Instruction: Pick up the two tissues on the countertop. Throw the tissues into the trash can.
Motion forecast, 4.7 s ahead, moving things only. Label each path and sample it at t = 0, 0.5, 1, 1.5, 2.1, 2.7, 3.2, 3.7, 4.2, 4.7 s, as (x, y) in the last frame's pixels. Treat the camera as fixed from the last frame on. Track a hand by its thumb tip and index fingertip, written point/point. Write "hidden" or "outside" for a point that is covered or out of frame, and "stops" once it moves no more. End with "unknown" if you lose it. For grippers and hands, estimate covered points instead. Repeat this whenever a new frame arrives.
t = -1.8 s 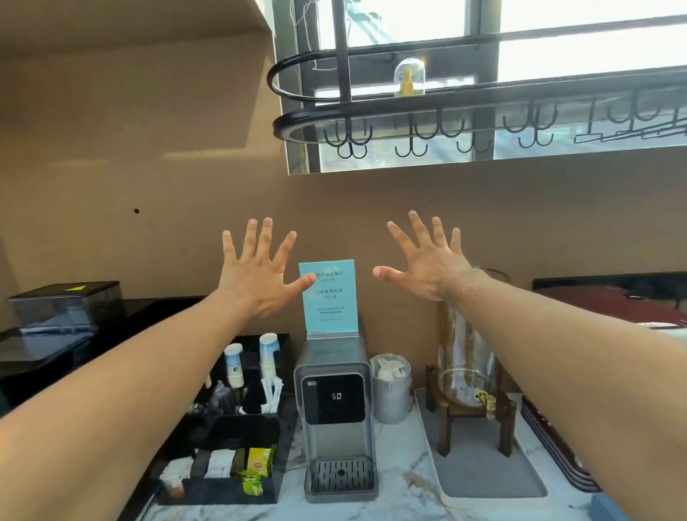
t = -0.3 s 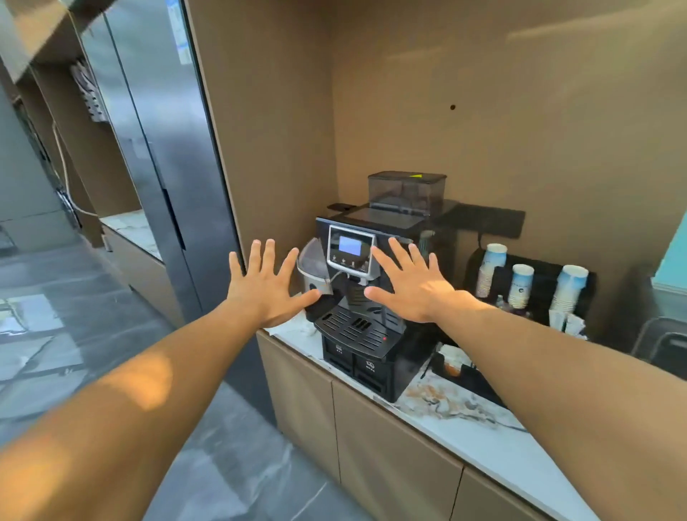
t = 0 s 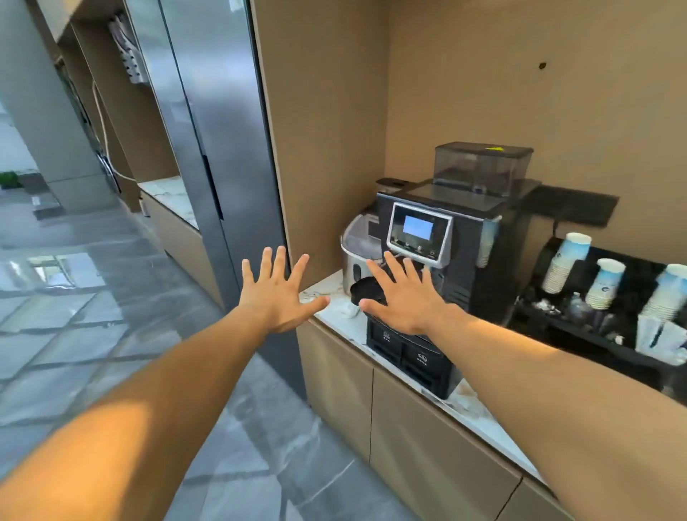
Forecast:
white paper tissue: (341, 308) (341, 308) (341, 308) (341, 308) (322, 279) (312, 276) (328, 327) (399, 449) outside outside
white paper tissue: hidden hidden (349, 299) (349, 299) (347, 309) (342, 315) (363, 373) (444, 517) outside outside
left hand: (328, 294)/(303, 252) (298, 306)/(280, 268) (307, 312)/(297, 287) (317, 304)/(337, 298) (332, 302)/(342, 306) (328, 306)/(335, 309) (348, 354)/(354, 359) (427, 458)/(434, 467) outside outside
right hand: (362, 300)/(371, 259) (305, 301)/(311, 274) (318, 315)/(326, 299) (345, 322)/(345, 297) (353, 314)/(354, 311) (348, 319)/(348, 316) (369, 382)/(369, 377) outside outside outside

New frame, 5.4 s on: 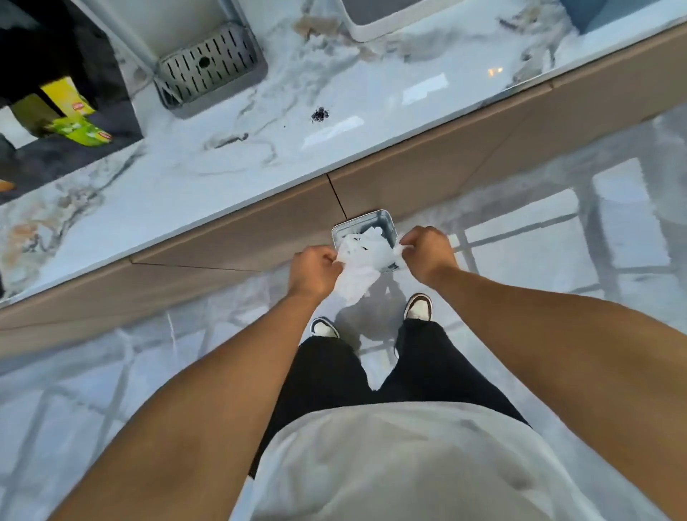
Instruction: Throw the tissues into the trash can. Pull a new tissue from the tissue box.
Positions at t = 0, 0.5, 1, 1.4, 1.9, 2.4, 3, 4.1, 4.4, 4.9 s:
white paper tissue: (353, 279) (363, 264) (359, 250) (358, 245) (358, 245) hidden hidden hidden hidden hidden
white paper tissue: (400, 257) (397, 262) (380, 257) (376, 252) hidden hidden hidden hidden hidden hidden
left hand: (339, 267)/(338, 270) (348, 258)/(346, 260) (352, 253)/(352, 249) (358, 261)/(354, 253) (347, 246)/(337, 228) (326, 235)/(302, 215) (333, 180)/(306, 140) outside outside outside
right hand: (416, 250)/(404, 252) (401, 248)/(394, 246) (383, 251)/(380, 250) (378, 254)/(378, 245) (367, 241)/(375, 218) (344, 229)/(356, 191) (345, 188)/(362, 137) outside outside outside

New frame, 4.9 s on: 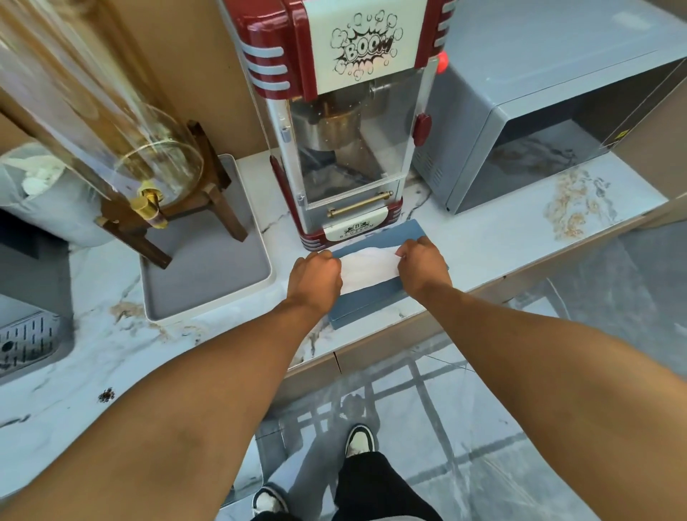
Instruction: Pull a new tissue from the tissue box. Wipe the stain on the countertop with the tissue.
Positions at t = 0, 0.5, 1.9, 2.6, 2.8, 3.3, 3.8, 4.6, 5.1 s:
folded white paper tissue: (369, 267) (251, 314) (86, 383) (63, 398) (67, 383) (44, 399) (37, 477) (63, 375) (54, 452)
left hand: (327, 275)/(329, 277) (209, 321)/(213, 318) (46, 401)/(58, 399) outside outside (6, 423)/(7, 396) stops
right hand: (405, 260)/(402, 248) (298, 297)/(292, 292) (134, 365)/(131, 357) (82, 388)/(84, 373) (94, 371)/(88, 367) (65, 373)/(57, 380) (63, 444)/(57, 452) (88, 354)/(78, 358) (77, 419)/(71, 424)

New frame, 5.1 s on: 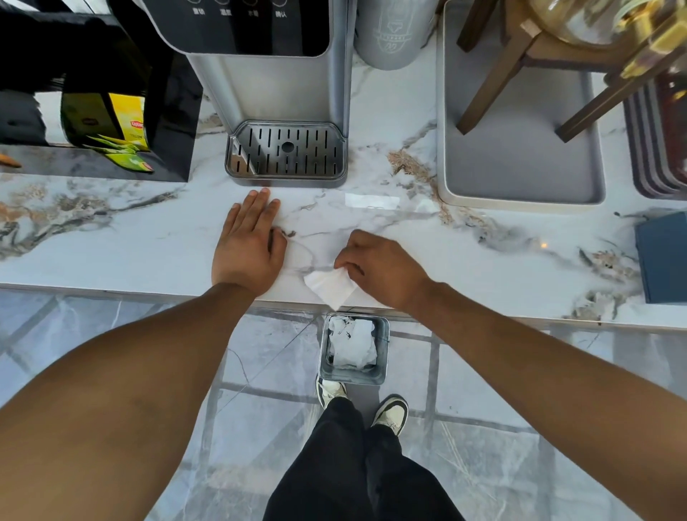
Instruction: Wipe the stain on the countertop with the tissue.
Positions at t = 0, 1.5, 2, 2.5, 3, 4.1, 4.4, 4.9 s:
folded white paper tissue: (331, 286) (365, 329) (368, 190) (349, 240) (386, 277) (364, 310) (366, 193) (337, 318)
right hand: (352, 263)/(340, 264) (394, 321)/(381, 316) (399, 189)/(386, 181) (379, 240)/(364, 233) (418, 276)/(401, 263) (395, 293)/(381, 282) (399, 194)/(385, 184) (366, 309)/(351, 304)

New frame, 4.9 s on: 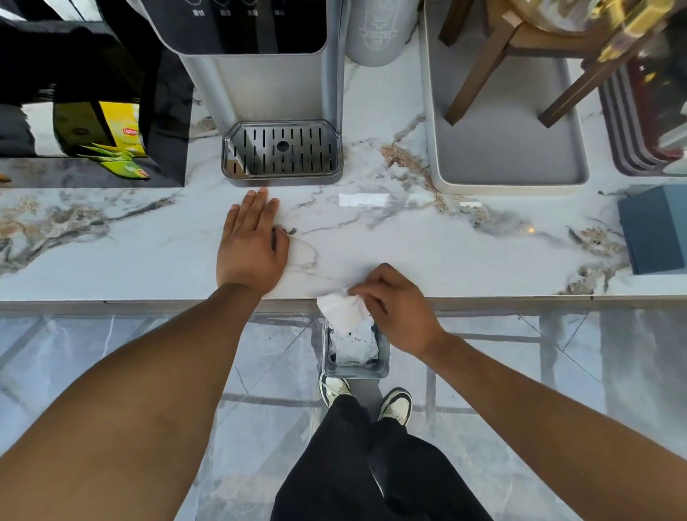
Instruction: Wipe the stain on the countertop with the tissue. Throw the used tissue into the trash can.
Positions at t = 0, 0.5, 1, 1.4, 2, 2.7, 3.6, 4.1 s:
folded white paper tissue: (343, 310) (365, 247) (358, 248) (381, 259) (383, 255) (382, 266) (371, 375) (358, 353)
left hand: (276, 227)/(269, 201) (276, 229)/(269, 201) (297, 240)/(295, 219) (324, 291)/(322, 268) (335, 270)/(337, 252) (335, 260)/(337, 257) (329, 383)/(332, 384) (328, 356)/(331, 356)
right hand: (371, 299)/(356, 296) (394, 249)/(385, 234) (385, 242)/(386, 219) (448, 268)/(446, 254) (435, 277)/(433, 262) (432, 271)/(426, 267) (407, 374)/(405, 375) (380, 356)/(379, 357)

